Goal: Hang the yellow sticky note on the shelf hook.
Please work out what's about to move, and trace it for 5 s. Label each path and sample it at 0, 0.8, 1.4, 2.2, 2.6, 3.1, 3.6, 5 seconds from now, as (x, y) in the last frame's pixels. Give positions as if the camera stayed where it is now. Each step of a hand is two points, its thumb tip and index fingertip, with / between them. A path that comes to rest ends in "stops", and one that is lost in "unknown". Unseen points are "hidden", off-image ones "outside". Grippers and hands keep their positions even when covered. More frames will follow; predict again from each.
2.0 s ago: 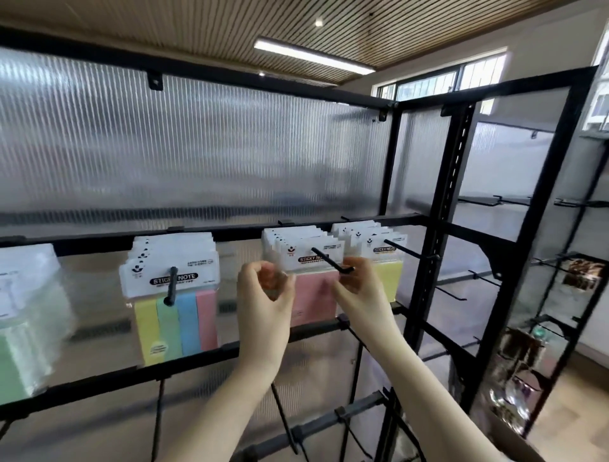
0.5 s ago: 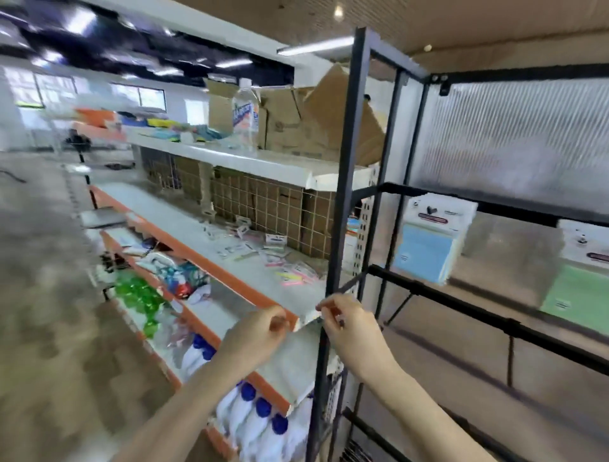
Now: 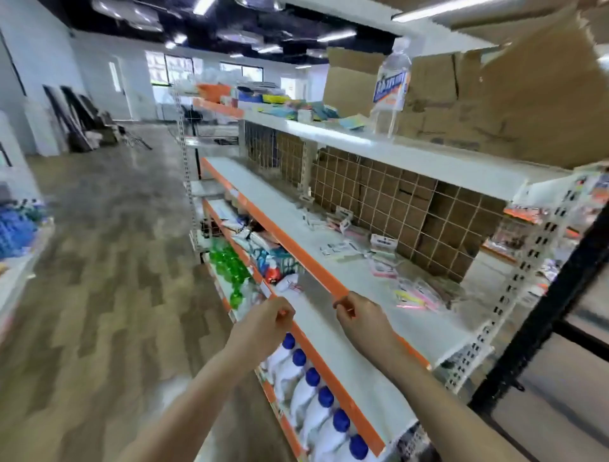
yellow sticky note pack: hidden (312, 222) (312, 222) (311, 221) (312, 226) (324, 235) (378, 278) hidden
yellow sticky note pack: hidden (351, 253) (351, 253) (356, 253) (356, 259) (367, 254) (446, 313) hidden
left hand: (284, 313)/(295, 311) (294, 243)/(300, 246) (307, 221)/(313, 216) (310, 229)/(312, 225) (312, 217)/(311, 221) (330, 219)/(332, 229) (373, 256)/(387, 275) unknown
right hand: (339, 302)/(337, 307) (318, 250)/(327, 247) (325, 245)/(337, 244) (333, 239)/(344, 241) (353, 240)/(352, 241) (353, 246)/(344, 234) (396, 291)/(399, 302) unknown

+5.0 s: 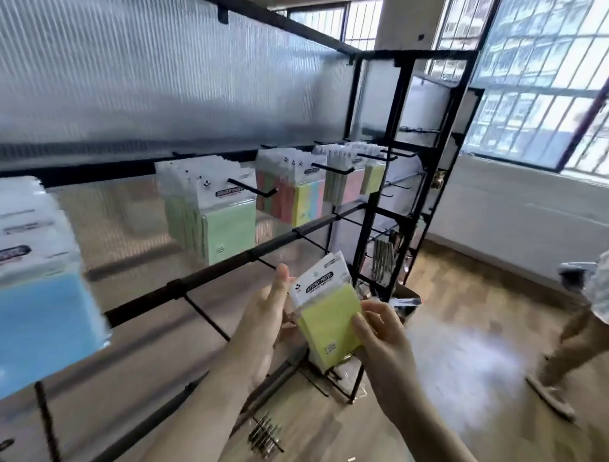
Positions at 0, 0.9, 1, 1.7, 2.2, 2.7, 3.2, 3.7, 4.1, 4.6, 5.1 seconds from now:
yellow sticky note pack: (326, 314) (402, 220) (409, 212) (412, 179) (403, 180) (385, 175) stops
left hand: (290, 264)/(319, 289) (401, 192)/(403, 192) (411, 182)/(410, 184) (415, 150)/(408, 155) (405, 154)/(399, 153) (389, 164)/(384, 154) (390, 168)/(381, 148) (387, 212)/(383, 209) (324, 268)/(320, 262) outside unknown
right hand: (350, 315)/(351, 312) (407, 194)/(402, 196) (412, 187)/(409, 188) (417, 151)/(427, 161) (408, 153)/(413, 166) (387, 163)/(387, 159) (384, 168)/(380, 170) (377, 215)/(383, 224) (333, 248)/(328, 257) outside unknown

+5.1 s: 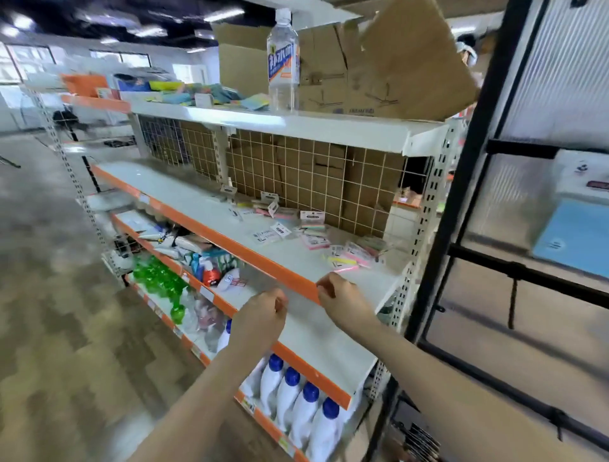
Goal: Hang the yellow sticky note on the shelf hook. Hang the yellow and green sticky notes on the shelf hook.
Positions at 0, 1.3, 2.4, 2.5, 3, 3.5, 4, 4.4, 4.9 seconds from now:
pale yellow sticky note pack: (271, 233) (277, 232) (255, 216) (256, 217) (288, 236) (319, 264) (394, 324) (492, 367) outside
green sticky note pack: (312, 222) (305, 218) (302, 220) (303, 224) (311, 243) (341, 282) (469, 371) outside outside
left hand: (278, 299)/(285, 298) (281, 238)/(276, 227) (252, 209)/(257, 207) (250, 210)/(257, 208) (291, 227)/(295, 228) (322, 256)/(326, 254) (398, 307)/(415, 288) (516, 315)/(524, 306) outside
right hand: (320, 286)/(319, 288) (298, 226)/(311, 219) (306, 222)/(303, 222) (307, 225)/(308, 223) (319, 235)/(320, 238) (352, 261)/(355, 272) (498, 352)/(494, 348) outside outside

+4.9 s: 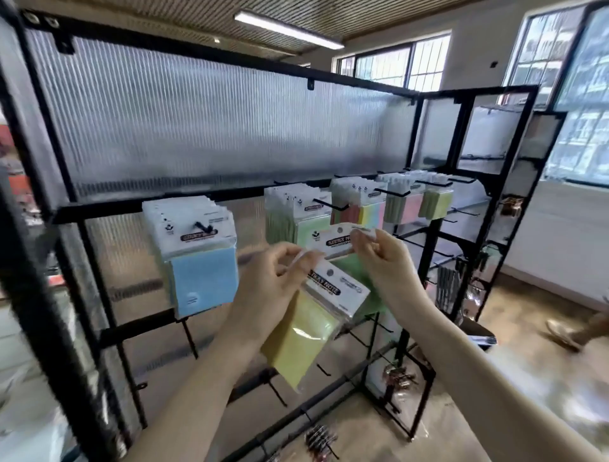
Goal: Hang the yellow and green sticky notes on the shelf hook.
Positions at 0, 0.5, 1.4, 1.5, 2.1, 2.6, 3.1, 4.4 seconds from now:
pale yellow sticky note pack: (310, 323) (331, 270) (322, 263) (336, 262) (443, 249) (478, 211) (464, 203) (430, 203)
green sticky note pack: (350, 259) (349, 222) (315, 225) stops
left hand: (319, 254)/(316, 259) (333, 217)/(327, 226) (315, 226)/(308, 229) (327, 227)/(327, 228) (455, 215)/(442, 214) (487, 184)/(480, 193) (467, 180)/(462, 189) (436, 229)/(435, 231)
right hand: (351, 230)/(348, 246) (353, 205)/(349, 224) (326, 211)/(331, 206) (339, 210)/(339, 211) (447, 224)/(450, 231) (488, 184)/(482, 189) (469, 180)/(467, 184) (439, 228)/(437, 237)

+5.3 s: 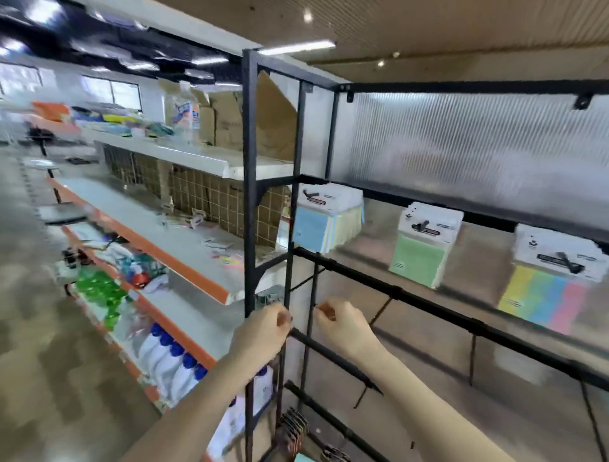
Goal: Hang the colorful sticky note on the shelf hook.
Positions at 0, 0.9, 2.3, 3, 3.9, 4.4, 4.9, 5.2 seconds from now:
pink sticky note pack: hidden (219, 251) (219, 251) (207, 227) (212, 251) (210, 256) (200, 246) (190, 244)
multicolor striped sticky note pack: (229, 259) (229, 259) (229, 259) (232, 239) (231, 258) (233, 261) (219, 229) (210, 228)
left hand: (287, 316)/(291, 320) (164, 274)/(172, 276) (220, 251)/(219, 240) (204, 221)/(199, 231) (206, 242)/(209, 237) (220, 251)/(224, 241) (217, 219)/(218, 232) (211, 216)/(220, 229)
right hand: (317, 310)/(320, 321) (192, 265)/(193, 268) (228, 258)/(244, 252) (237, 247)/(239, 240) (242, 254)/(251, 257) (237, 257)/(255, 254) (228, 230)/(232, 220) (219, 234)/(223, 222)

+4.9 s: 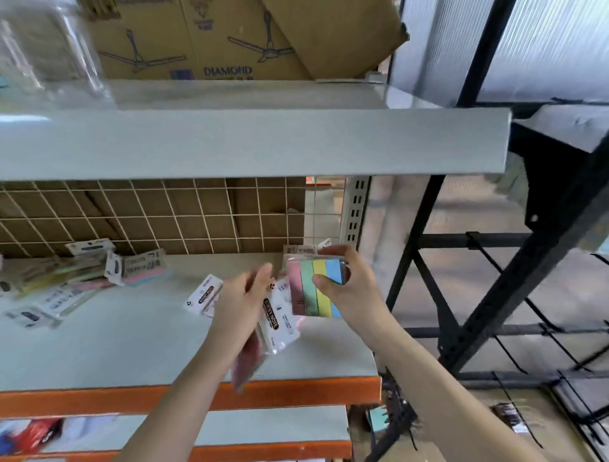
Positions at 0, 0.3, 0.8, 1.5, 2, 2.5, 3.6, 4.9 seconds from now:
pink sticky note pack: (264, 335) (358, 383) outside outside outside outside outside outside
multicolor striped sticky note pack: (316, 285) (402, 315) outside outside outside outside outside outside
left hand: (268, 262)/(273, 284) (388, 288)/(390, 299) outside outside outside outside outside outside
right hand: (311, 272)/(318, 251) (389, 311)/(397, 281) outside outside outside outside outside outside

